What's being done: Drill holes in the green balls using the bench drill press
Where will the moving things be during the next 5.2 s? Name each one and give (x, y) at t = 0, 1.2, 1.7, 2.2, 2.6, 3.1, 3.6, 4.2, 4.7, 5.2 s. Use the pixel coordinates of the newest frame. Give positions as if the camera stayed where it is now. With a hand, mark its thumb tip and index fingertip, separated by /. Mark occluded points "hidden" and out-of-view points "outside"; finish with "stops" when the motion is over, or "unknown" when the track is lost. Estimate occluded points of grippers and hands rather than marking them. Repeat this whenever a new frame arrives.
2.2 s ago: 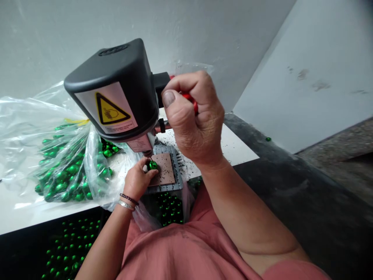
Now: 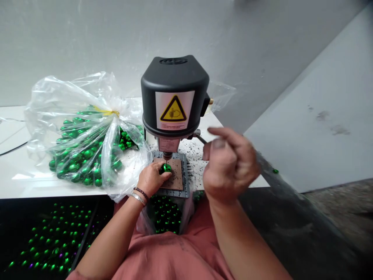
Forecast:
drill press lever with red grip: (206, 143) (211, 130) (216, 132) (215, 133) (224, 142) (214, 156) (206, 138) (207, 124) (208, 125) (212, 127)
shiny green ball: hidden (155, 171) (163, 169) (167, 168) (167, 169) (167, 169) (167, 169) hidden hidden hidden
shiny green ball: hidden hidden hidden hidden hidden hidden hidden hidden (130, 157) (155, 166)
left hand: (169, 173)/(167, 166) (159, 172)/(155, 164) (163, 171)/(164, 164) (171, 172)/(170, 163) (170, 173)/(167, 166) (170, 173)/(168, 166) (170, 173)/(168, 165) (134, 156)/(134, 152) (134, 158)/(130, 153) (158, 168)/(159, 166)
right hand: (216, 143)/(209, 129) (227, 104)/(212, 117) (230, 111)/(214, 121) (228, 114)/(214, 123) (213, 140)/(208, 139) (204, 156)/(207, 142) (218, 132)/(212, 125) (222, 91)/(211, 102) (225, 99)/(213, 106) (226, 101)/(216, 111)

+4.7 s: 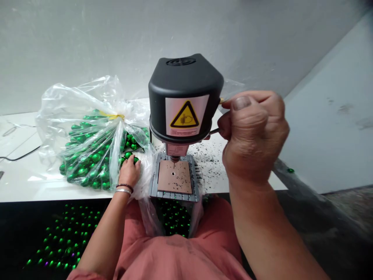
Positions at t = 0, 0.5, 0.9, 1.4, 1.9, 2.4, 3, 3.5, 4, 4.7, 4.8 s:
drill press lever with red grip: (221, 129) (226, 132) (258, 118) (260, 122) (249, 142) (217, 151) (212, 153) (219, 139) (219, 143) stops
shiny green ball: (136, 160) (162, 170) (169, 168) (174, 172) (174, 170) (174, 171) (173, 171) (171, 173) (171, 196) hidden hidden
left hand: (140, 161)/(136, 156) (165, 172)/(166, 170) (173, 174)/(170, 165) (177, 176)/(174, 166) (177, 176)/(174, 165) (177, 176)/(174, 168) (177, 176)/(174, 168) (174, 180)/(172, 171) (173, 206)/(174, 186) (149, 174)/(161, 184) (159, 180)/(162, 180)
right hand: (243, 101)/(226, 107) (244, 103)/(231, 114) (246, 107)/(234, 115) (247, 112)/(235, 119) (237, 135)/(225, 135) (219, 159)/(217, 143) (215, 170)/(209, 163) (237, 117)/(218, 120) (236, 121)/(221, 126) (237, 127)/(222, 130) (236, 127)/(222, 132)

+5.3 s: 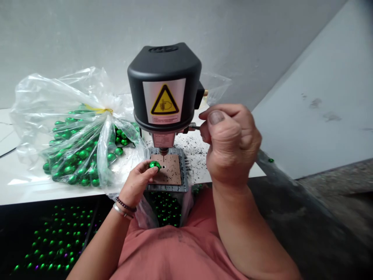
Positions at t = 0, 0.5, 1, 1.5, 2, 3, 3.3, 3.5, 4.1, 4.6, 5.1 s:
drill press lever with red grip: (203, 128) (207, 127) (205, 128) (204, 144) (198, 145) (196, 125) (196, 124) (197, 124) (201, 126) (221, 126) (224, 127)
shiny green ball: (154, 166) (161, 164) (165, 164) (165, 165) (164, 165) hidden hidden hidden hidden hidden hidden
shiny green ball: hidden hidden hidden hidden hidden hidden hidden hidden (146, 159) (150, 162) (155, 163)
left hand: (158, 168)/(157, 163) (165, 167)/(164, 162) (168, 169)/(165, 162) (168, 169)/(166, 162) (167, 170)/(165, 162) (154, 176)/(153, 165) (121, 149)/(121, 143) (121, 154)/(121, 147) (144, 160)/(147, 153) (154, 165)/(152, 157) (159, 165)/(156, 157)
right hand: (216, 114)/(204, 120) (216, 117)/(204, 121) (216, 122)/(204, 122) (198, 148)/(196, 134) (199, 156)/(196, 149) (210, 104)/(200, 107) (211, 106)/(202, 111) (211, 110)/(201, 114) (215, 117)/(205, 118) (213, 121)/(204, 121) (212, 124)/(205, 122)

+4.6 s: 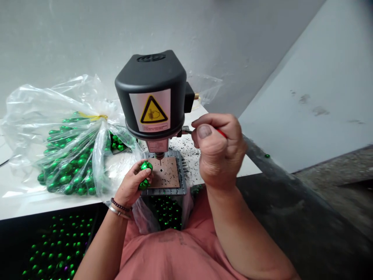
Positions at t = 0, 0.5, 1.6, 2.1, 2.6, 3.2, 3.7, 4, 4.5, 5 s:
drill press lever with red grip: (210, 131) (213, 132) (212, 134) (208, 139) (197, 148) (193, 151) (191, 139) stops
shiny green ball: (147, 167) (152, 167) (161, 167) (162, 168) (162, 167) (162, 168) (161, 168) (156, 177) hidden hidden
left hand: (151, 170)/(149, 161) (156, 169)/(153, 161) (164, 172)/(165, 166) (165, 173)/(164, 168) (165, 173)/(164, 169) (164, 173)/(163, 169) (163, 174)/(163, 170) (159, 182)/(158, 180) (158, 190)/(158, 180) (145, 180)/(147, 175)
right hand: (202, 127)/(194, 127) (201, 130)/(195, 128) (200, 132)/(197, 129) (194, 134)/(194, 140) (194, 148)/(191, 133) (192, 159)/(188, 151) (197, 136)/(192, 129) (195, 126)/(190, 122) (197, 128)/(191, 127) (196, 131)/(191, 133)

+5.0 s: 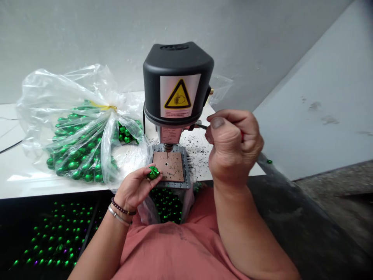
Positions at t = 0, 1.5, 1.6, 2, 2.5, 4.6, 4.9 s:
drill press lever with red grip: (210, 128) (224, 134) (221, 137) (215, 142) (208, 143) hidden (213, 123)
shiny green ball: (153, 173) (168, 161) (169, 161) (168, 162) (167, 162) hidden hidden
left hand: (152, 170)/(155, 166) (171, 166)/(170, 155) (171, 166)/(169, 155) (171, 166)/(169, 155) (171, 166)/(168, 156) (118, 159)/(115, 153) (127, 156)/(124, 149)
right hand: (217, 119)/(209, 122) (211, 135)/(207, 131) (212, 138)/(206, 131) (207, 146)/(207, 136) (206, 151)/(205, 146) unknown

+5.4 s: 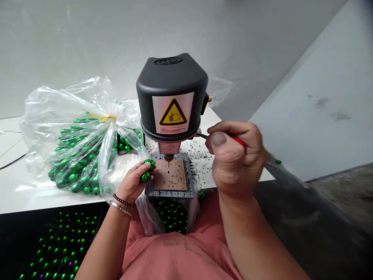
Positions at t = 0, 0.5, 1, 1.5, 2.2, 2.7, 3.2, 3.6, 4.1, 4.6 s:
drill press lever with red grip: (224, 139) (230, 138) (230, 140) (219, 157) (212, 158) (214, 138) (219, 145) (220, 144) (222, 141) (231, 141)
shiny green ball: (150, 164) (165, 168) (170, 169) (170, 169) (169, 169) (167, 174) hidden hidden hidden hidden
shiny green ball: (145, 177) hidden hidden hidden hidden hidden (152, 199) (152, 192) (154, 181) (164, 169)
left hand: (151, 164)/(151, 163) (168, 172)/(168, 165) (173, 174)/(172, 169) (173, 174)/(171, 166) (172, 174)/(169, 167) (171, 179)/(167, 173) (157, 185)/(158, 187) (161, 198)/(157, 183) (157, 183)/(156, 173) (168, 173)/(163, 163)
right hand: (215, 135)/(209, 134) (216, 137)/(213, 136) (218, 138)/(214, 136) (209, 155)/(207, 143) (206, 165)/(203, 160) (220, 124)/(212, 123) (217, 128)/(213, 131) (215, 131)/(211, 133) (216, 134)/(212, 132) (219, 135)/(213, 134)

